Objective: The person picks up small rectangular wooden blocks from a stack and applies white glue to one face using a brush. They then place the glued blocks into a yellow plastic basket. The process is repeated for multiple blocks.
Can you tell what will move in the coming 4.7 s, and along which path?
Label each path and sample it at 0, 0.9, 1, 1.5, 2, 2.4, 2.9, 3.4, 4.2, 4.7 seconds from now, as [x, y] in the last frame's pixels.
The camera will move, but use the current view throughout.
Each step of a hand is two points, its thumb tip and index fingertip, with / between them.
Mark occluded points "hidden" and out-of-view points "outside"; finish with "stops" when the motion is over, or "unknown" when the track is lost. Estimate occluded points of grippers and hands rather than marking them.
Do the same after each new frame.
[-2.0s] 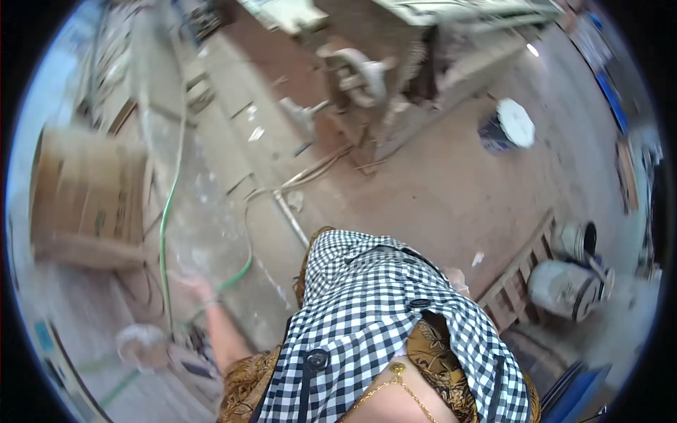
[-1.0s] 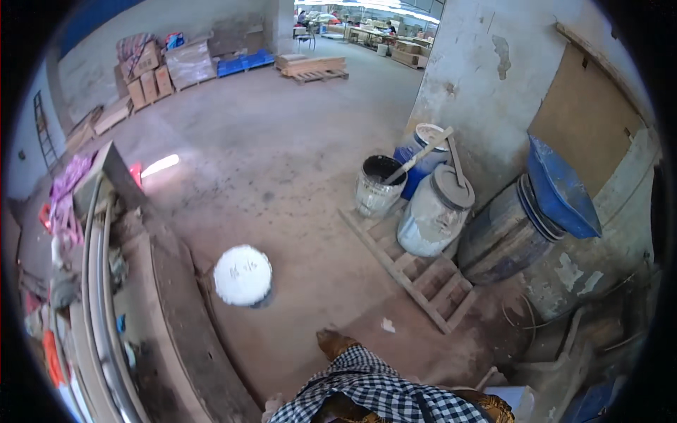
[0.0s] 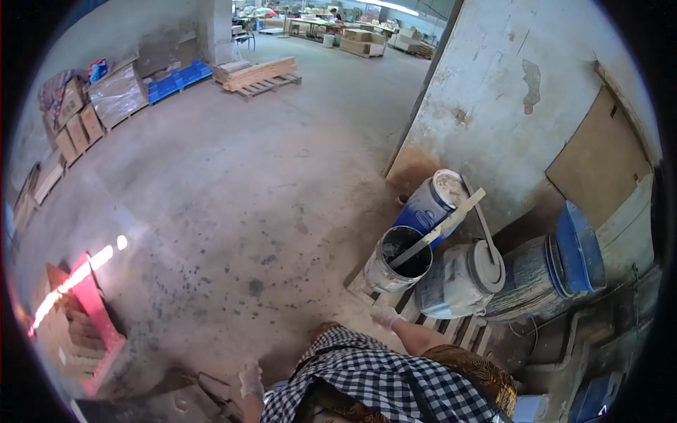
left hand: [257, 364]/[256, 362] [153, 302]/[153, 302] [129, 266]/[132, 266] [41, 181]/[40, 189] [25, 180]/[25, 187] [21, 251]/[24, 254] [120, 360]/[128, 368] [127, 397]/[135, 403] unknown
right hand: [376, 325]/[373, 321] [205, 247]/[208, 249] [216, 246]/[216, 246] [169, 225]/[170, 225] [131, 231]/[131, 231] [115, 247]/[115, 248] [87, 309]/[89, 306] [72, 350]/[74, 347] unknown

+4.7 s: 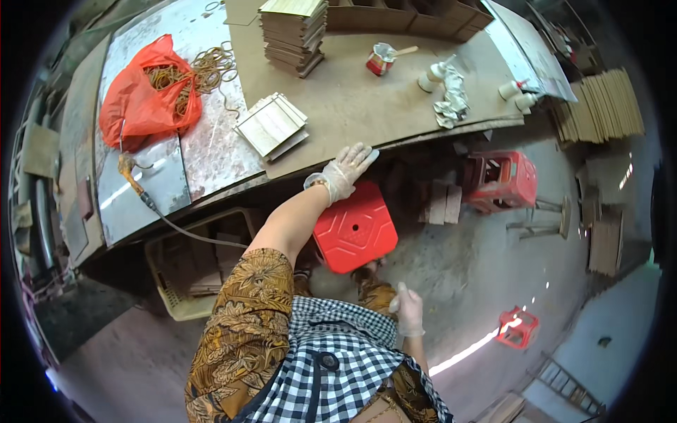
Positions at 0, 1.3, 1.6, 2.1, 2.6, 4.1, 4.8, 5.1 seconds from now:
small stack of thin wooden panels: [273, 127] [266, 127] [270, 131] [284, 145] [353, 112] [354, 102] [354, 107] [362, 100]
left hand: [352, 186]/[376, 153] [261, 139]/[243, 103] [267, 136]/[255, 115] [283, 151]/[268, 138] [345, 141]/[325, 104] [321, 88]/[330, 83] [314, 95]/[314, 85] [328, 101]/[322, 82]
right hand: [404, 285]/[398, 300] [400, 127]/[403, 111] [388, 127]/[393, 111] [316, 153]/[305, 137] [379, 115]/[361, 89] [381, 92]/[372, 67] [373, 100]/[361, 86] [390, 107]/[374, 77]

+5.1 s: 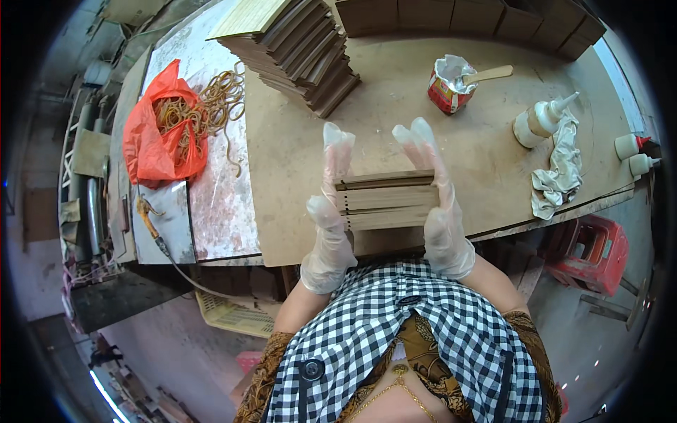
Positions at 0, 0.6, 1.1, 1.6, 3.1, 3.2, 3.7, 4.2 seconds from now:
small stack of thin wooden panels: [387, 199] [390, 186] [389, 179] [387, 176] [412, 163] [410, 160] [392, 168] [393, 179]
left hand: [306, 208]/[335, 138] [311, 197]/[338, 139] [331, 178]/[340, 131] [331, 171]/[347, 130] [367, 110]/[378, 112] [368, 104]/[381, 110] [351, 126]/[368, 134] [354, 142]/[371, 134]
right hand: [441, 222]/[429, 133] [452, 216]/[442, 127] [451, 172]/[436, 116] [441, 164]/[432, 118] [389, 140]/[380, 116] [384, 145]/[375, 121] [423, 137]/[406, 118] [428, 144]/[413, 128]

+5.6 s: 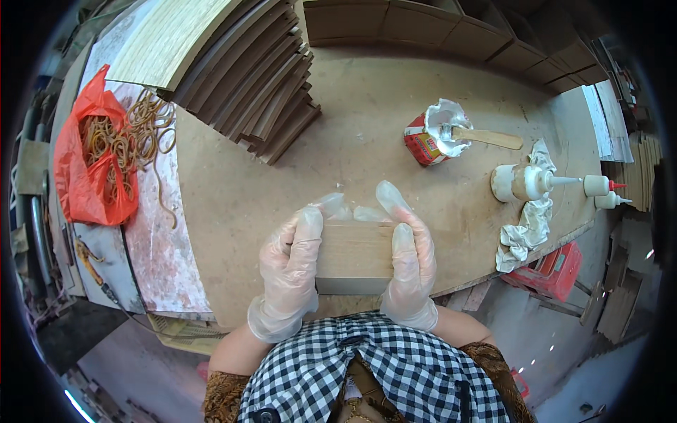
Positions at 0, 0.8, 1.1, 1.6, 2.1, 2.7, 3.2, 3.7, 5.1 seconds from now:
left hand: [313, 216]/[330, 205] [315, 215]/[324, 197] [314, 211]/[324, 190] [316, 215]/[331, 196] [322, 234]/[310, 187] [328, 240]/[311, 191] [310, 224]/[321, 195] [320, 217]/[327, 185] [351, 296]/[324, 216]
right hand: [400, 236]/[389, 207] [398, 226]/[385, 213] [401, 222]/[385, 206] [408, 229]/[388, 212] [407, 229]/[387, 212] [406, 231]/[387, 215] [403, 231]/[387, 215] [399, 226]/[388, 207] [406, 227]/[388, 214]

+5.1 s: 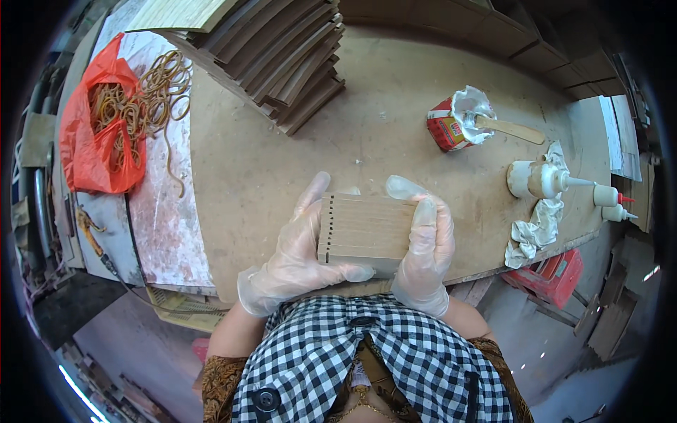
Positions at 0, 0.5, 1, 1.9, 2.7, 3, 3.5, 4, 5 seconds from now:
small stack of thin wooden panels: [366, 232] [372, 242] [398, 238] [415, 193] [394, 263] [392, 267] [389, 243] [384, 218] [385, 210]
left hand: [361, 277]/[340, 193] [366, 287]/[348, 216] [378, 291]/[361, 195] [392, 230]/[395, 189] [379, 268]/[385, 236] [379, 274]/[382, 242] [367, 263]/[369, 227] [342, 269]/[345, 213] [390, 213]/[367, 165]
right hand: [425, 209]/[407, 195] [427, 268]/[425, 186] [386, 284]/[411, 216] [404, 241]/[423, 193] [422, 234]/[406, 212] [418, 239]/[410, 230] [449, 237]/[429, 154] [385, 268]/[400, 199] [416, 225]/[406, 181]

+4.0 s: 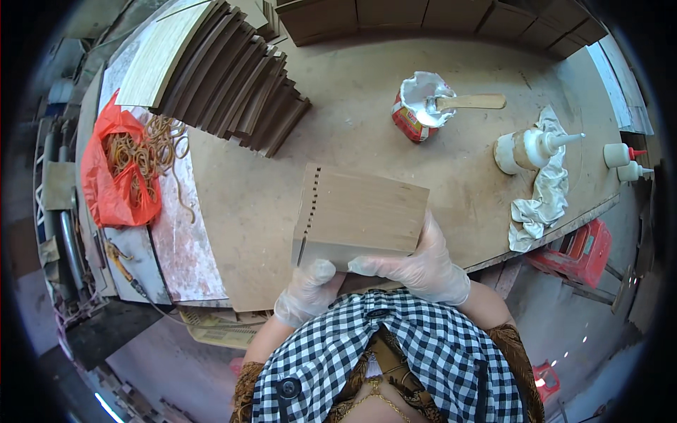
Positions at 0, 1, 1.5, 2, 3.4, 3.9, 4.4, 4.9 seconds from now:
small stack of thin wooden panels: [360, 218] [354, 210] [354, 209] [356, 210] [360, 212] [358, 212] [324, 212] [343, 211]
left hand: [322, 268]/[334, 219] [353, 211]/[334, 172] [343, 209]/[328, 167] [344, 208]/[328, 168] [311, 197]/[320, 161] [366, 247]/[337, 171] [352, 249]/[330, 174] [361, 242]/[341, 182]
right hand: [356, 263]/[373, 197] [384, 219]/[379, 179] [382, 229]/[396, 171] [400, 206]/[390, 170] [406, 204]/[395, 177] [410, 202]/[386, 173] [308, 261]/[311, 146] [309, 210]/[313, 115]

